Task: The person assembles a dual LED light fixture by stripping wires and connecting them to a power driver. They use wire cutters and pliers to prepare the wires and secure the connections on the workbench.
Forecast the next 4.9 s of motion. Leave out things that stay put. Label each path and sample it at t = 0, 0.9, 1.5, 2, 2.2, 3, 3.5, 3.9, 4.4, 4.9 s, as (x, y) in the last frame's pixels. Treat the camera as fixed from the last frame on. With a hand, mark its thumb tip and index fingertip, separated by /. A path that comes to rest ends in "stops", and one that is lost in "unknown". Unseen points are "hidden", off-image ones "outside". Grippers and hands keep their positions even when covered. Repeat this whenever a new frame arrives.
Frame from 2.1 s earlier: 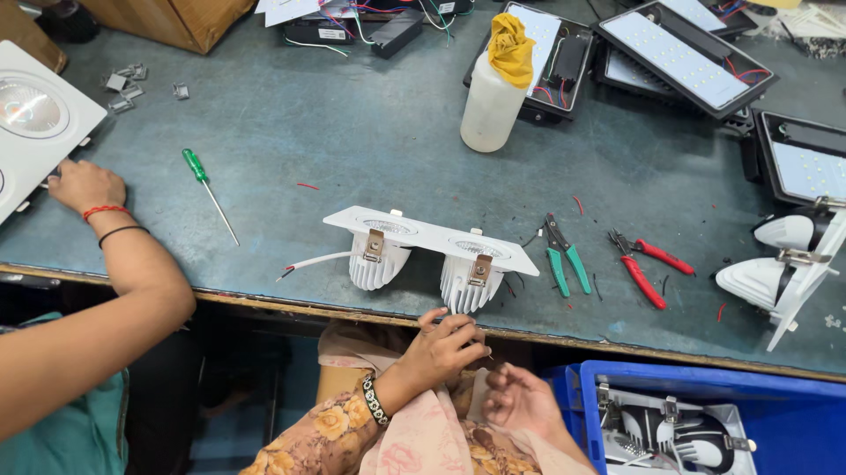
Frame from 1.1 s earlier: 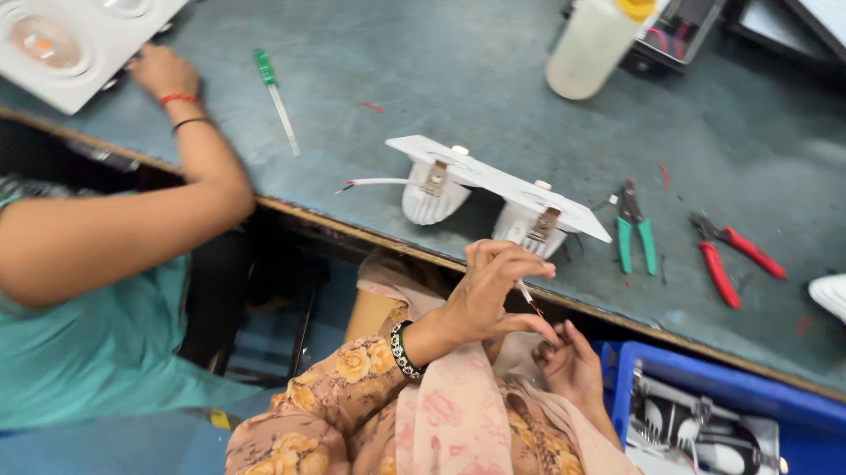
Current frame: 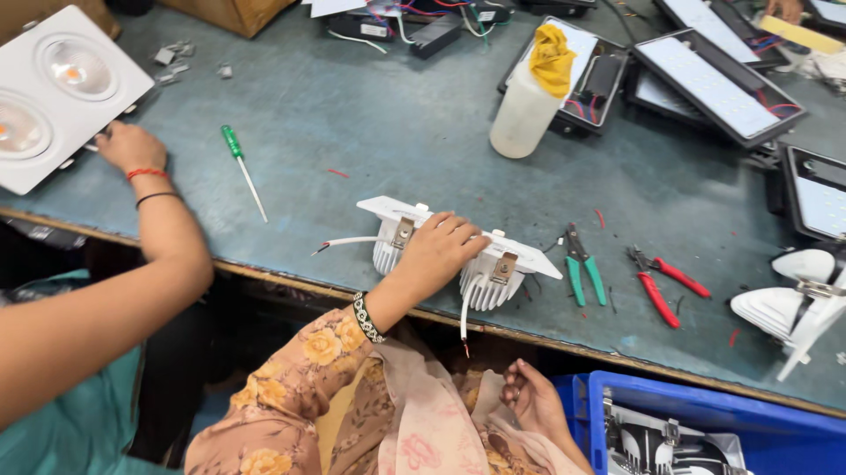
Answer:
white dual LED light fixture: (456, 248) (308, 81) (328, 72) stops
left hand: (472, 250)/(486, 239) (356, 109)/(349, 74) (448, 277)/(451, 264) (450, 275)/(450, 261) (456, 273)/(454, 259) (475, 296)/(474, 290) (442, 361)/(434, 346) (434, 347)/(426, 327) (398, 306)/(390, 299) (427, 324)/(423, 310)
right hand: (524, 365)/(516, 373) (515, 363)/(508, 373) (548, 374)/(542, 376) (580, 417)/(600, 399) (579, 425)/(611, 405) (596, 448)/(619, 435) (600, 431)/(622, 417) (599, 426)/(621, 411) (647, 455)/(659, 446) outside

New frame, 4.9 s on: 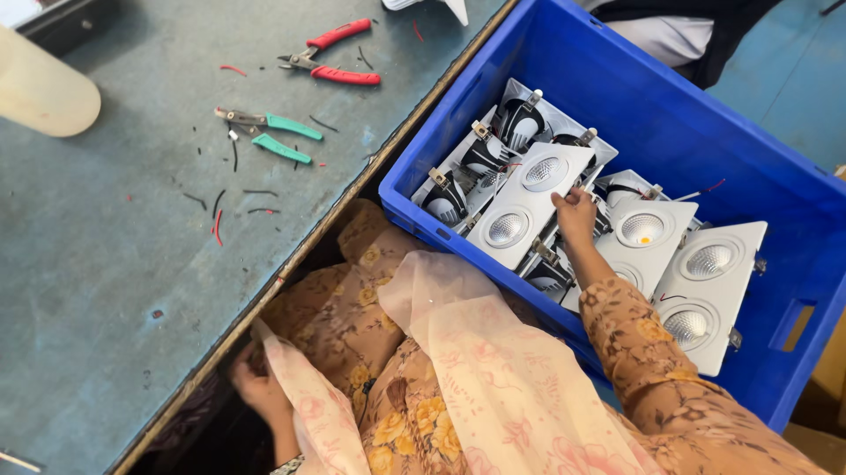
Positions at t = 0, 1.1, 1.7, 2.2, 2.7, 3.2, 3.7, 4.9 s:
white dual LED light fixture: (527, 201) (578, 167) (366, 222) (80, 266) (25, 251) (2, 286) (58, 247) (56, 235)
left hand: (269, 345)/(252, 341) (313, 313)/(314, 302) (316, 347)/(312, 337) (232, 416)/(218, 403) (138, 447)/(119, 439) (169, 384)/(163, 380) (252, 317)/(235, 291) (226, 322)/(222, 319)
right hand: (554, 192)/(569, 189) (619, 159)/(609, 158) (372, 183)/(385, 167) (39, 258)/(9, 237) (241, 227)/(219, 219) (359, 233)/(352, 227) (348, 275)/(339, 270) (342, 300)/(336, 293)

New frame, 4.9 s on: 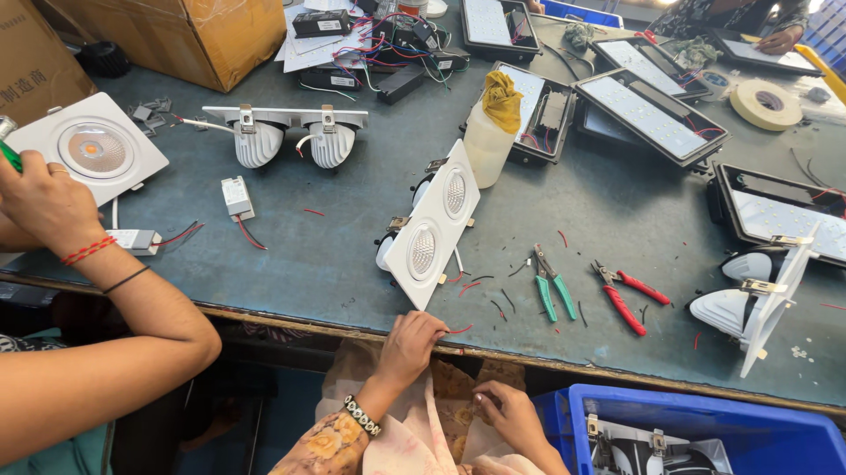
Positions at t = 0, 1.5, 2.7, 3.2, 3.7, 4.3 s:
left hand: (440, 332)/(442, 329) (438, 331)/(442, 325) (438, 331)/(441, 326) (439, 329)/(441, 325) (421, 321)/(424, 322) (422, 339)/(425, 336)
right hand: (479, 398)/(478, 389) (465, 430)/(471, 413) (464, 428)/(467, 417) (469, 397)/(463, 388) (465, 353)/(459, 345) (478, 361)/(471, 337)

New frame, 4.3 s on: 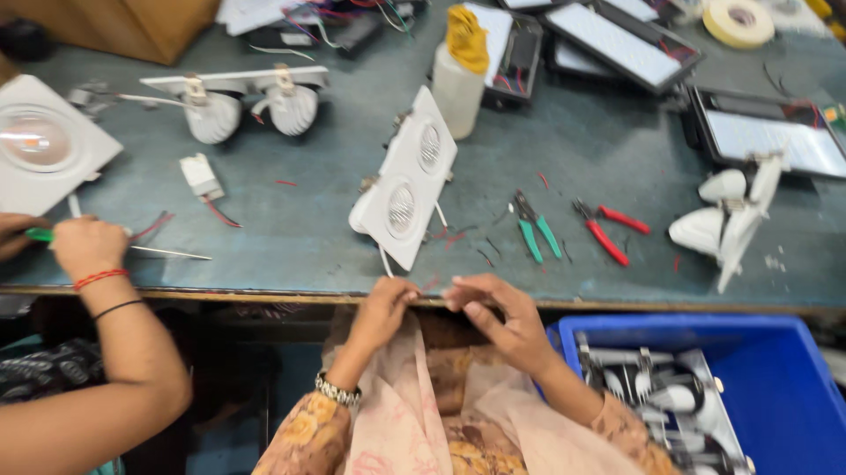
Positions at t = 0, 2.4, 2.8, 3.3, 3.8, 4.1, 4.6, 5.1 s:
left hand: (411, 294)/(413, 291) (409, 286)/(407, 287) (405, 282)/(407, 279) (405, 282)/(407, 279) (404, 281)/(405, 279) (413, 277)/(415, 275) (436, 274)/(437, 272) (429, 278)/(431, 276)

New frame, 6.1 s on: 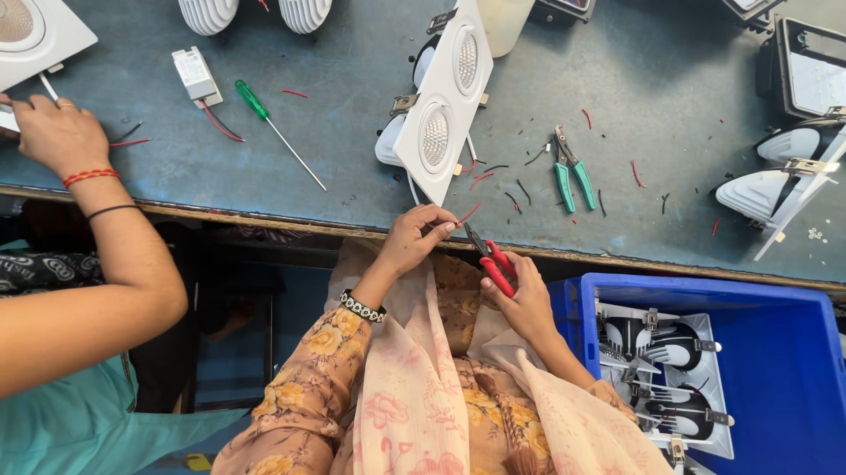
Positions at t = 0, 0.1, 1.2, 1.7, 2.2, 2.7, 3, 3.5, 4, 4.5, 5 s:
white dual LED light fixture: (446, 99) (445, 99) (445, 99) (443, 95) (446, 97) (427, 85) (407, 101) (403, 120) (418, 146) stops
red-handled wire cutters: (493, 261) (493, 262) (488, 265) (519, 248) (560, 253) (551, 272) (556, 281) (530, 287) (524, 279) (515, 279) (503, 283)
left hand: (452, 225)/(454, 224) (453, 226)/(454, 224) (453, 233)/(453, 228) (451, 229)/(452, 226) (487, 185)/(491, 180) (461, 160)/(464, 159) (443, 174)/(441, 167) (467, 199)/(461, 195) (489, 232)/(485, 233) stops
right hand: (482, 281)/(502, 254) (481, 283)/(502, 254) (480, 286)/(503, 258) (513, 265)/(506, 257) (557, 264)/(543, 249) (547, 285)/(536, 268) (550, 290)/(539, 275) (523, 302)/(517, 284) (519, 295)/(512, 278) (512, 296)/(506, 281) (500, 301)/(495, 286)

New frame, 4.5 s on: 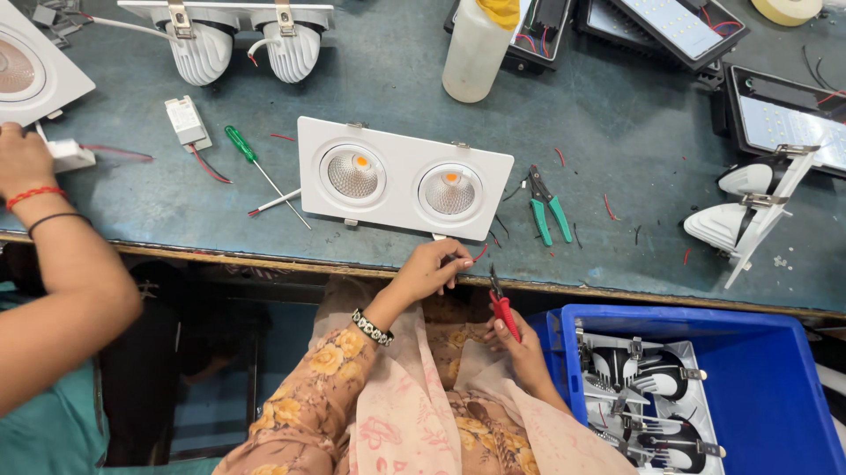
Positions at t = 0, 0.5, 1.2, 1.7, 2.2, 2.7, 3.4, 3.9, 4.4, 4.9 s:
white dual LED light fixture: (403, 179) (404, 178) (403, 177) (396, 180) (384, 177) (389, 183) (390, 176) (385, 179) (396, 169) (393, 178)
red-handled wire cutters: (501, 306) (489, 311) (475, 319) (472, 323) (473, 321) (462, 327) hidden hidden (423, 364) (423, 369)
left hand: (469, 262)/(468, 263) (470, 262)/(468, 264) (469, 262)/(467, 264) (467, 260)/(466, 264) (424, 258)/(424, 257) (417, 255)/(413, 254) (424, 256)/(423, 255) (447, 269)/(446, 269) (468, 255)/(465, 258) (462, 261)/(457, 262)
right hand: (498, 323)/(493, 308) (487, 328)/(482, 314) (470, 336)/(474, 320) (465, 341)/(475, 319) (465, 341)/(469, 316) (466, 348)/(465, 323) (445, 361)/(438, 342) (451, 373)/(440, 355) (440, 380)/(438, 350) (425, 398)/(435, 350)

